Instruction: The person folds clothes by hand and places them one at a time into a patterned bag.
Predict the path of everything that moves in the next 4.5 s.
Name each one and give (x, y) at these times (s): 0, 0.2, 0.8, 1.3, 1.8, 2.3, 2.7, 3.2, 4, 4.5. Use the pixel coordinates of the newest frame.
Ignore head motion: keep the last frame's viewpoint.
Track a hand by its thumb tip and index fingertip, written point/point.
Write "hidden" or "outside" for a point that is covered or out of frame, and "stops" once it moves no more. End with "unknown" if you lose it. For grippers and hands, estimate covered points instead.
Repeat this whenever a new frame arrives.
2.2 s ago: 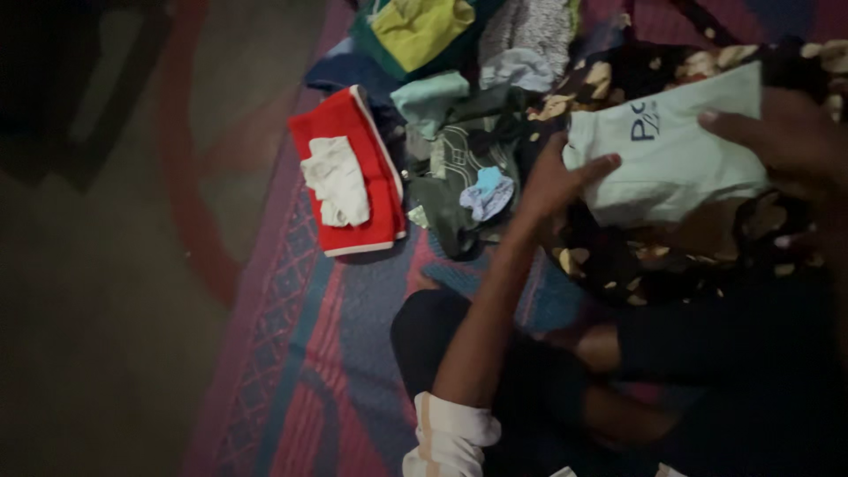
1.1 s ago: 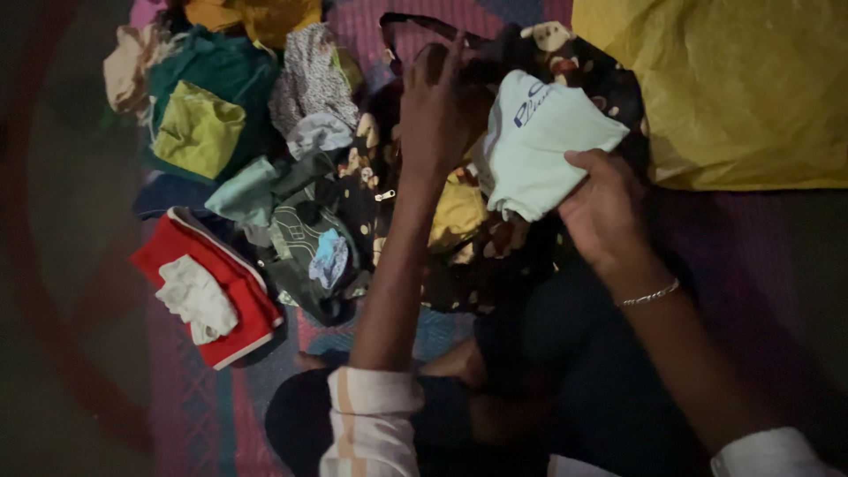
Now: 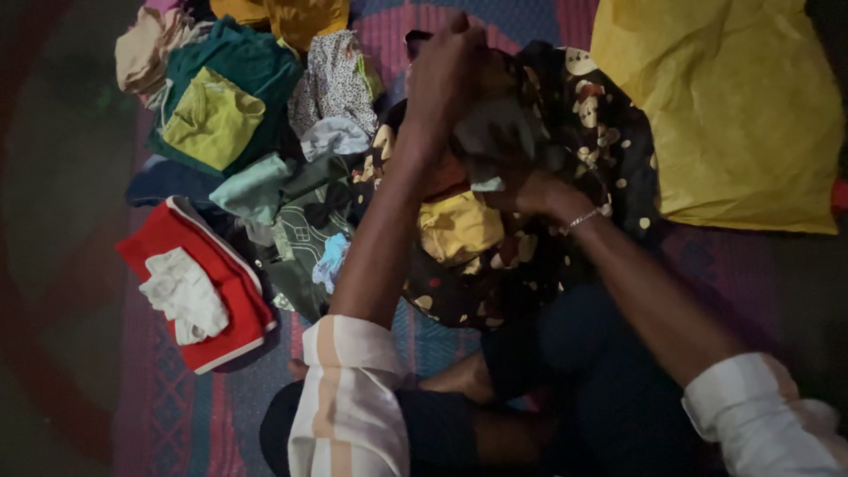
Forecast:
pale mint garment with blue lettering: (496, 140) (523, 123) (527, 137) (531, 151) stops
black teddy-bear patterned bag: (510, 186) (509, 181) (528, 173) (511, 180) stops
light blue baby socks: (330, 261) (330, 261) (330, 261) (330, 271) (327, 217) (350, 214) (370, 215) (353, 233) (352, 217) (339, 197)
left hand: (487, 45)/(480, 40) (497, 56)/(497, 47) (486, 125)/(492, 90) (299, 241)/(281, 235) (289, 209)/(292, 211) (323, 190)/(345, 186) (342, 202)/(340, 205) (298, 216)/(296, 203) (318, 228)/(314, 225) (328, 200)/(325, 212)
right hand: (481, 197)/(467, 157) (467, 185)/(457, 146) (476, 170)/(475, 153) (356, 267)/(332, 253) (319, 212)/(327, 210) (353, 176)/(343, 183) (395, 189)/(387, 162) (379, 223)/(366, 206) (366, 213)/(351, 196) (361, 194)/(358, 167)

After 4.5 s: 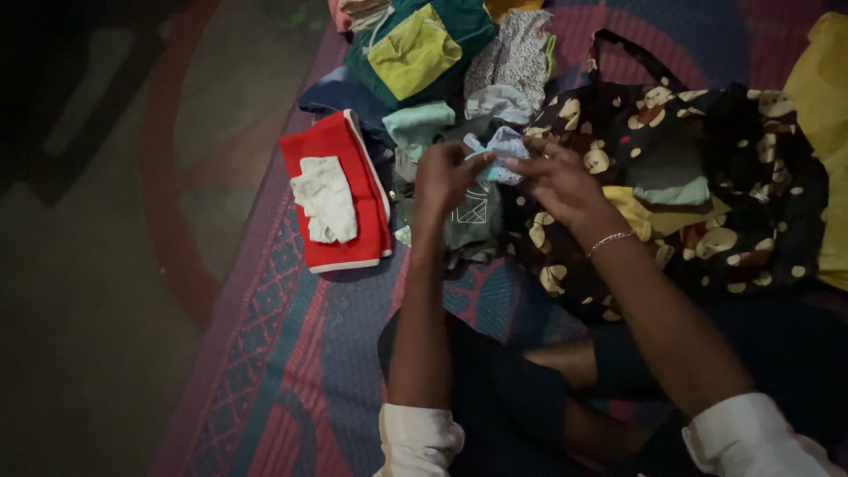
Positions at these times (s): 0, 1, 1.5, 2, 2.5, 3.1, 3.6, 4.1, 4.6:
black teddy-bear patterned bag: (669, 196) (665, 196) (671, 193) (674, 197) (677, 192) (686, 198) (675, 205) (676, 200) (670, 202)
light blue baby socks: (498, 156) (501, 147) (506, 148) (565, 111) (554, 115) (562, 116) (556, 120) (551, 123) (556, 131)
left hand: (491, 154)/(476, 166) (525, 168)/(508, 170) (538, 177)/(520, 159) (569, 140)/(567, 133) (574, 152)/(574, 142) (580, 158)/(588, 139) (531, 143)/(526, 135) (590, 149)/(568, 152) (585, 149)/(571, 146)
right hand: (516, 161)/(516, 139) (630, 189)/(638, 142) (613, 204)/(630, 153) (592, 159)/(607, 151) (577, 113)/(591, 103) (581, 119)/(597, 119) (596, 131)/(596, 126) (595, 128)/(592, 129) (583, 137)/(591, 134)

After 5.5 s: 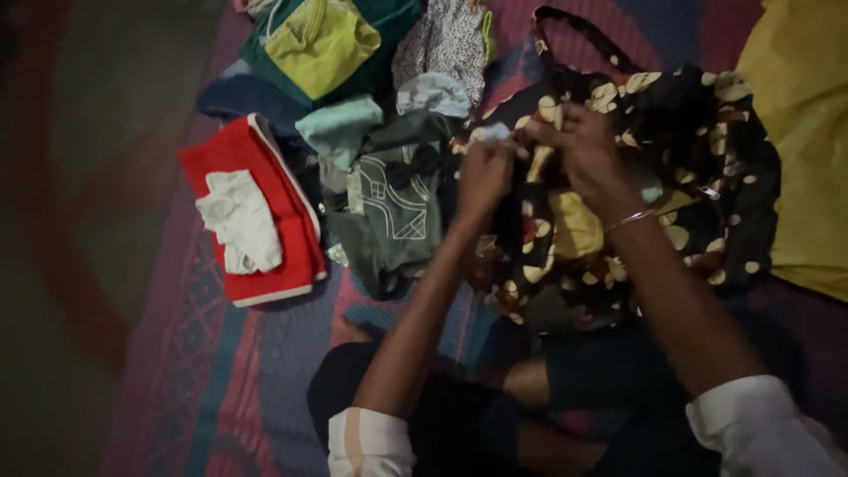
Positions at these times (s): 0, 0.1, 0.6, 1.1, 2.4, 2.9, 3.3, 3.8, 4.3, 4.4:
black teddy-bear patterned bag: (623, 196) (620, 194) (613, 190) (608, 190) (611, 190) (615, 191) (613, 189) (605, 193) (594, 193) (591, 195)
light blue baby socks: (492, 134) (475, 123) (493, 138) (503, 143) (518, 161) (488, 117) (508, 114) hidden hidden hidden
left hand: (511, 139)/(513, 148) (490, 134)/(485, 139) (538, 159)/(511, 163) (540, 172)/(517, 163) (534, 197)/(535, 182) (506, 145)/(502, 130) (525, 134)/(521, 122) (531, 130)/(535, 111) (524, 136)/(527, 118) (524, 141)/(529, 119)
right hand: (532, 129)/(536, 120) (546, 124)/(547, 115) (539, 133)/(550, 116) (541, 156)/(549, 132) (540, 129)/(550, 127) (547, 128)/(548, 119) (545, 131)/(548, 125) (543, 132)/(545, 128) (535, 143)/(538, 137) (539, 140)/(543, 134)

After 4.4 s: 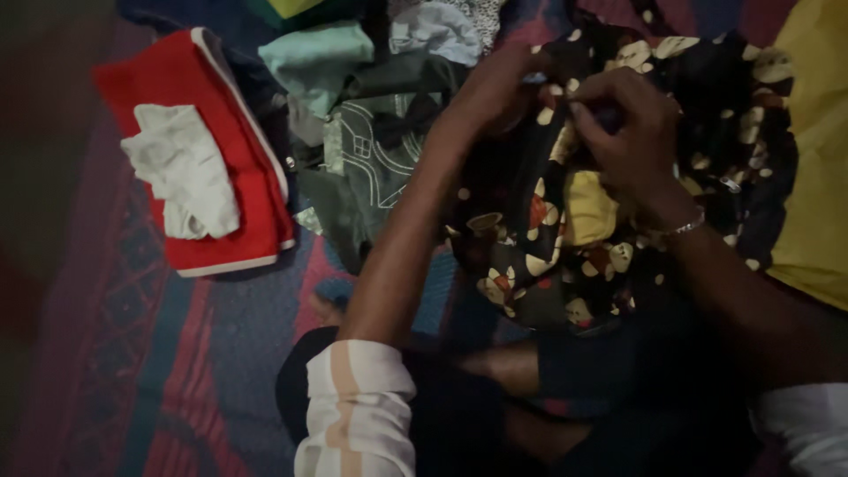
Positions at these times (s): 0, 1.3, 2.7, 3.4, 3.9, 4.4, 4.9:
black teddy-bear patterned bag: (623, 179) (658, 184) (629, 178) (566, 188) (645, 173) (640, 172) (656, 177)
light blue baby socks: hidden hidden (524, 145) (471, 230) (582, 210) (587, 198) (617, 279)
left hand: (548, 95)/(560, 69) (566, 138)/(558, 129) (568, 96)/(552, 90) (509, 172)/(479, 149) (648, 155)/(625, 164) (645, 130)/(643, 133) (696, 251)/(688, 187)
right hand: (578, 104)/(586, 97) (583, 96)/(588, 97) (561, 151)/(553, 139) (638, 185)/(656, 183) (748, 206)/(755, 183) (687, 239)/(704, 224) (724, 227)/(727, 219)

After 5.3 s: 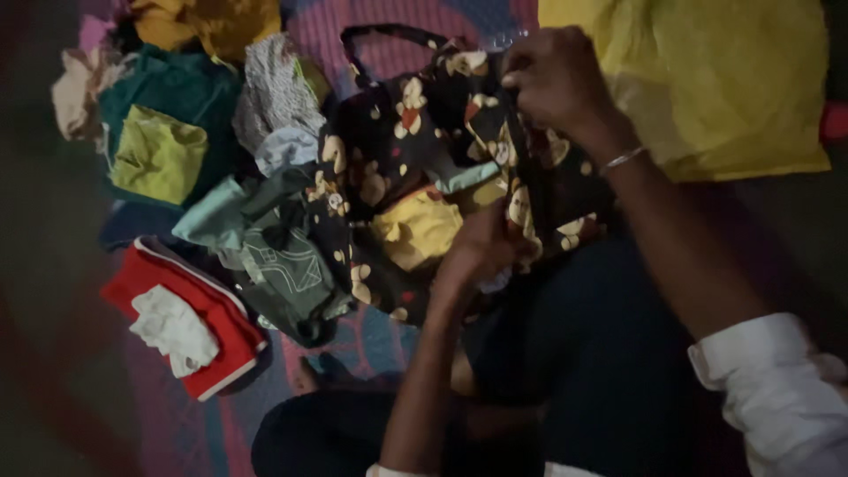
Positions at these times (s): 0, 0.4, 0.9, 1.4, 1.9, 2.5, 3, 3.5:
black teddy-bear patterned bag: (457, 183) (455, 178) (464, 178) (462, 181) (462, 181) (473, 177) (466, 173) (420, 192)
light blue baby socks: (494, 278) (478, 270) (505, 240) (570, 204) (592, 218) hidden hidden (451, 243)
white cloth face mask: hidden hidden hidden (594, 149) (594, 149) (606, 145) (597, 127) (492, 163)
left hand: (531, 251)/(519, 214) (516, 234)/(510, 208) (510, 161)/(498, 149) (543, 189)/(537, 157) (566, 203)/(574, 177) (571, 219)/(577, 201) (582, 213)/(581, 197) (451, 175)/(459, 137)
right hand: (505, 82)/(503, 80) (519, 141)/(532, 109) (596, 123)/(611, 102) (641, 121)/(621, 119) (606, 156)/(613, 154) (616, 154)/(637, 135) (601, 145)/(613, 119) (553, 161)/(536, 142)

